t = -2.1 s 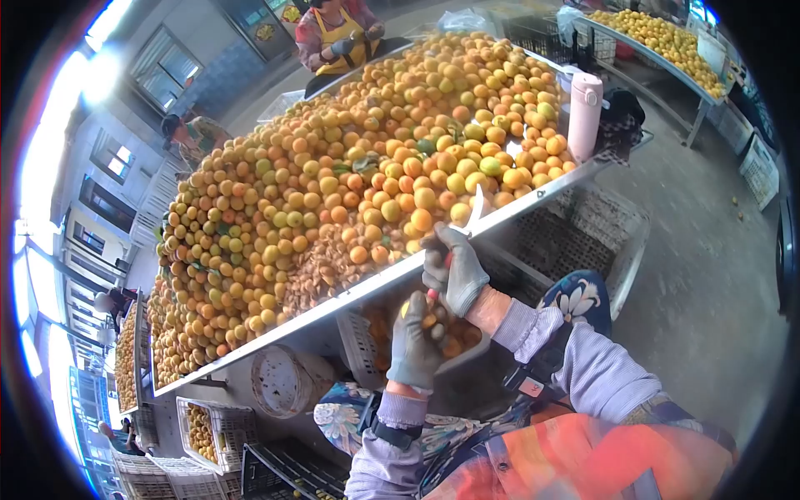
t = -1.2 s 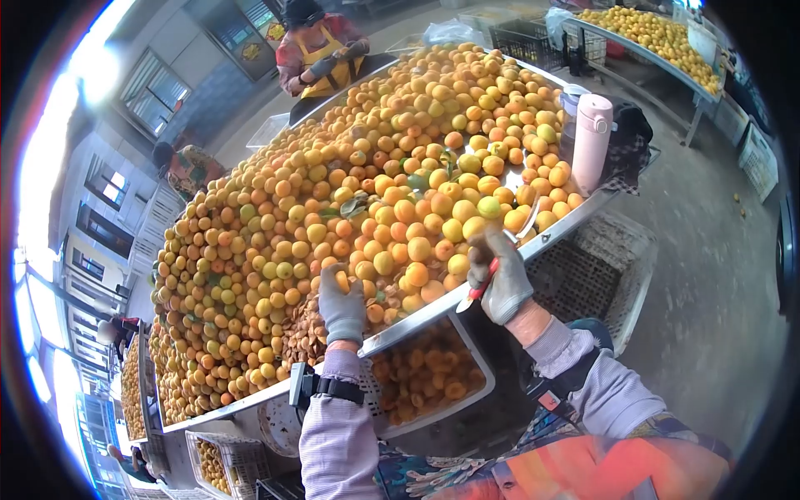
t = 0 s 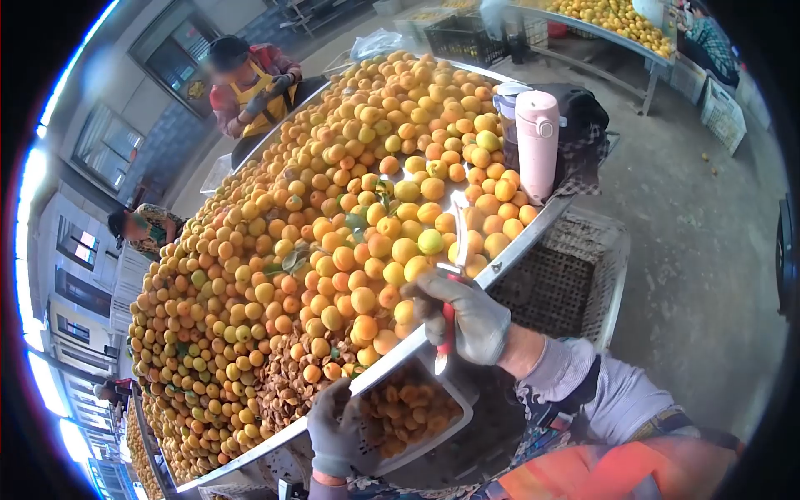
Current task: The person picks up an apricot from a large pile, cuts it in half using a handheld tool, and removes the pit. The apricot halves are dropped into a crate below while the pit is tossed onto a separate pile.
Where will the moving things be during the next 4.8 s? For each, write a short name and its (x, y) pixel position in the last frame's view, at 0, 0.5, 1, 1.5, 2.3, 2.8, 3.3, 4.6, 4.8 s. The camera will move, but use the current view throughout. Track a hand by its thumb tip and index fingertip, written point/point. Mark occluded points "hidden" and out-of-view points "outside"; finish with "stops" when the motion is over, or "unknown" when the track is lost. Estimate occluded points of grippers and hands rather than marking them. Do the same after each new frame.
red-handled curved pitting knife: (454, 280) (412, 121) (363, 102) (372, 123) (369, 118) (358, 141) (391, 141) (293, 280) (275, 285)
bunch of whole apricots: hidden (352, 152) (352, 152) (367, 155) (376, 172) (382, 188) (395, 207) (346, 313) (323, 317)
left hand: (354, 406)/(345, 389) (314, 252)/(304, 232) (326, 181)/(310, 171) (341, 158)/(331, 160) (342, 170)/(337, 167) (349, 189)/(345, 164) (355, 169)/(366, 178) (295, 312)/(277, 298) (275, 335)/(261, 323)
right hand: (430, 274)/(416, 292) (397, 127)/(401, 130) (350, 106)/(359, 102) (364, 131)/(375, 124) (362, 129)/(371, 127) (353, 150)/(367, 150) (375, 153)/(393, 160) (293, 280)/(292, 269) (282, 301)/(276, 292)

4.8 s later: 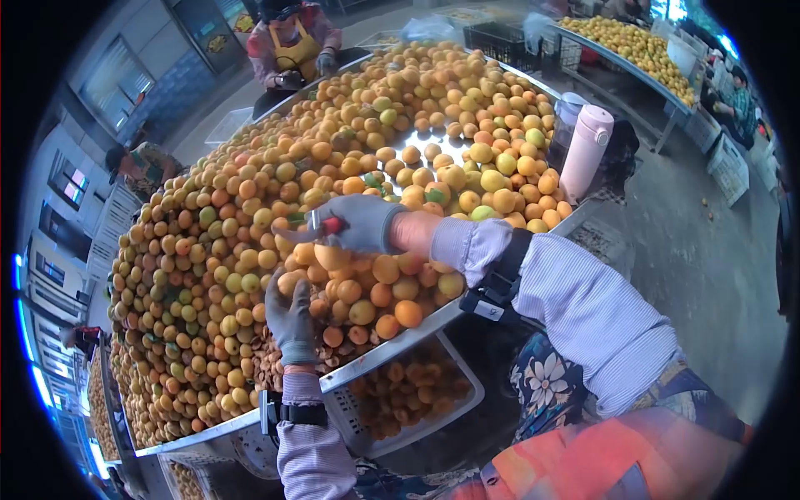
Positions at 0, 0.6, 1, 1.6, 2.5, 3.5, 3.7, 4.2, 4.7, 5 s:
red-handled curved pitting knife: (320, 225) (379, 327) (421, 428) (450, 449) (441, 434) (434, 413) (432, 423) (459, 414) (440, 395) (422, 422)
orange apricot: (292, 284) (313, 351) (381, 428) (416, 449) (415, 434) (420, 416) (421, 413) (417, 420) (434, 429) (424, 431)
bunch of whole apricots: (356, 272) (380, 260) stops
left hand: (304, 283)/(286, 269) (315, 356)/(296, 337) (365, 445)/(373, 413) (410, 462)/(410, 433) (425, 443)/(414, 419) (417, 419)/(424, 404) (403, 416)/(428, 403) (408, 427)/(421, 408) (449, 436)/(429, 414) (396, 427)/(417, 402)
right hand: (327, 243)/(319, 234) (389, 355)/(387, 332) (432, 444)/(422, 429) (461, 461)/(463, 454) (447, 450)/(450, 446) (439, 430)/(442, 429) (440, 428)/(440, 434) (457, 437)/(452, 425) (431, 418)/(432, 415) (417, 446)/(431, 426)

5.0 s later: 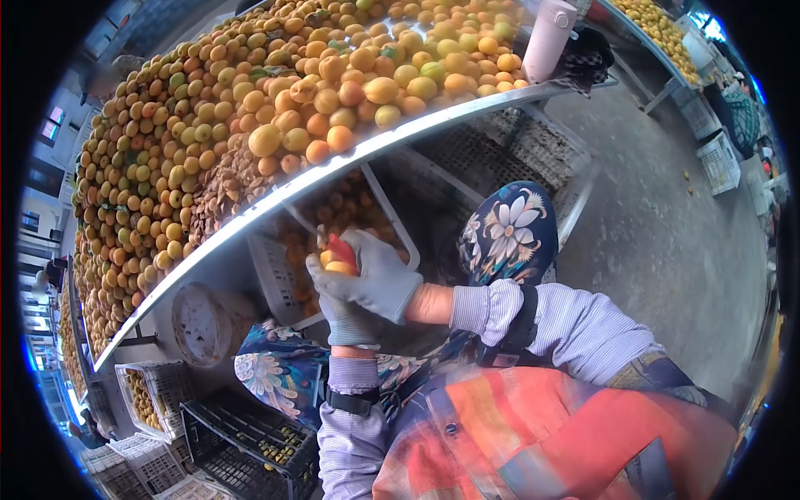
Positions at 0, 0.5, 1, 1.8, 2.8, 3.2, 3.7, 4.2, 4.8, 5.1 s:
red-handled curved pitting knife: (331, 242) (344, 221) (315, 184) (394, 170) (437, 132) (374, 125) (390, 95) (358, 143) (356, 128) (386, 150)
orange apricot: (338, 265) (328, 274) (304, 271) (373, 280) (390, 228) (358, 226) (184, 188) hidden hidden hidden
large yellow apricot: (264, 140) (264, 140) (264, 140) (264, 140) (264, 140) (264, 140) (264, 140) (264, 140) (316, 195) (352, 242)
left hand: (309, 259)/(338, 237) (360, 275)/(301, 265) (275, 269)/(312, 246) (341, 267)/(371, 267) (400, 216)/(408, 227) (362, 207)/(367, 197) (193, 175)/(182, 177) (275, 153)/(246, 123) (331, 202)/(306, 171) (367, 249)/(346, 219)
right hand: (322, 271)/(342, 252) (329, 257)/(330, 252) (312, 210)/(308, 203) (361, 186)/(368, 210) (404, 134)/(402, 162) (341, 129)/(341, 146) (361, 89)/(354, 113) (347, 159)/(348, 167) (342, 146)/(338, 150) (378, 164)/(368, 184)

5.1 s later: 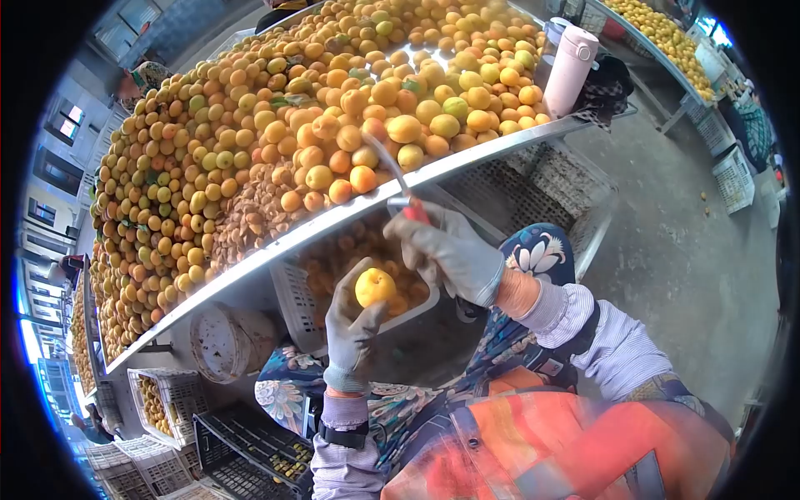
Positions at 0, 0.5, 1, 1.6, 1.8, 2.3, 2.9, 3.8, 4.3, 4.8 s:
red-handled curved pitting knife: (410, 205) (409, 290) (417, 296) (433, 292) (407, 305) (380, 311) (373, 316) (386, 323) (380, 316) (379, 316)
large yellow apricot: (375, 289) (385, 304) (394, 306) (399, 312) (385, 314) (362, 315) (321, 324) (343, 315) (350, 306) (353, 299)
left hand: (390, 300)/(369, 265) (393, 316)/(377, 280) (411, 325)/(389, 281) (412, 325)/(397, 292) (398, 326)/(377, 294) (377, 325)/(343, 292) (322, 340)/(307, 299) (360, 326)/(328, 293) (343, 313)/(346, 286) (333, 300)/(351, 280)
right hand: (402, 221)/(392, 237) (410, 292)/(417, 320) (416, 294)/(423, 324) (437, 314)/(426, 306) (397, 317)/(403, 324) (386, 284)/(382, 334) (367, 317)/(390, 344) (382, 341)/(390, 343) (382, 332)/(377, 323) (378, 333)/(377, 330)

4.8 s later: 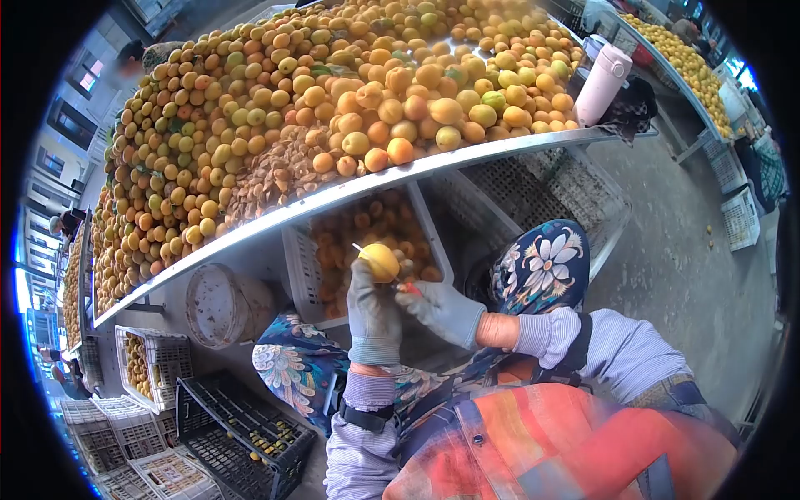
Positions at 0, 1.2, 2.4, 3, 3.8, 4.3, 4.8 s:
red-handled curved pitting knife: (401, 285) (406, 274) (420, 263) (421, 216) (405, 207) (388, 187) (424, 206)
large yellow apricot: (378, 264) (385, 265) (410, 244) (409, 257) (389, 256) (352, 282) (412, 312)
left hand: (361, 259)/(377, 245) (377, 257)/(384, 249) (407, 234)/(405, 244) (426, 259)/(398, 233) (360, 244)/(400, 240) (315, 273)/(360, 257) (407, 306)/(402, 282)
right hand: (399, 301)/(396, 300) (410, 294)/(408, 299) (414, 289)/(416, 292) (416, 225)/(403, 241) (391, 223)/(390, 233) (371, 206)/(366, 203) (388, 225)/(391, 255)

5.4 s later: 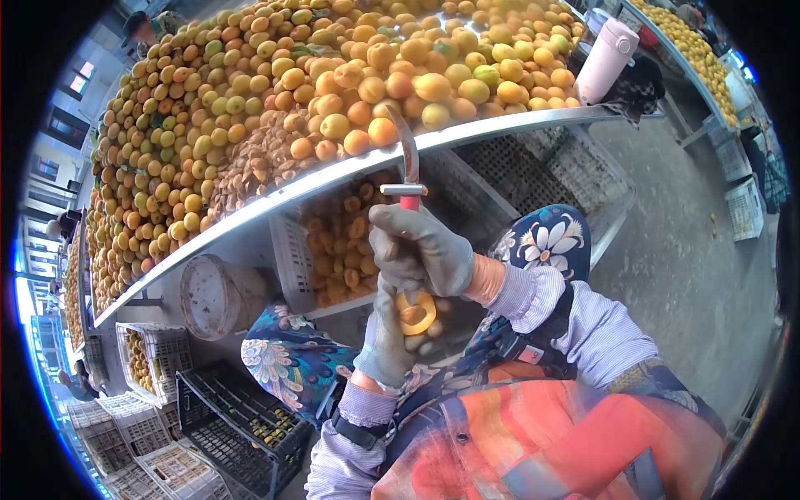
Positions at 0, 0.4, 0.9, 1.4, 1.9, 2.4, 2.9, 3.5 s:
red-handled curved pitting knife: (410, 196) (412, 206) (409, 209) (430, 202) (432, 204) (429, 156) (421, 61) (440, 49)
large yellow apricot: (414, 311) (408, 310) (424, 307) (421, 295) (423, 295) (394, 254) (344, 167) (264, 148)
left hand: (376, 282)/(423, 285) (367, 287)/(414, 281) (387, 271)/(425, 284) (392, 268)/(414, 274) (400, 266)/(429, 281) (406, 247)/(404, 230) (360, 153)/(366, 145) (289, 134)/(278, 135)
right hand: (383, 212)/(389, 246) (373, 229)/(380, 263) (389, 218)/(403, 255) (402, 202)/(396, 225) (406, 203)/(407, 226) (394, 158)/(391, 183) (379, 53)/(364, 67) (402, 31)/(387, 40)

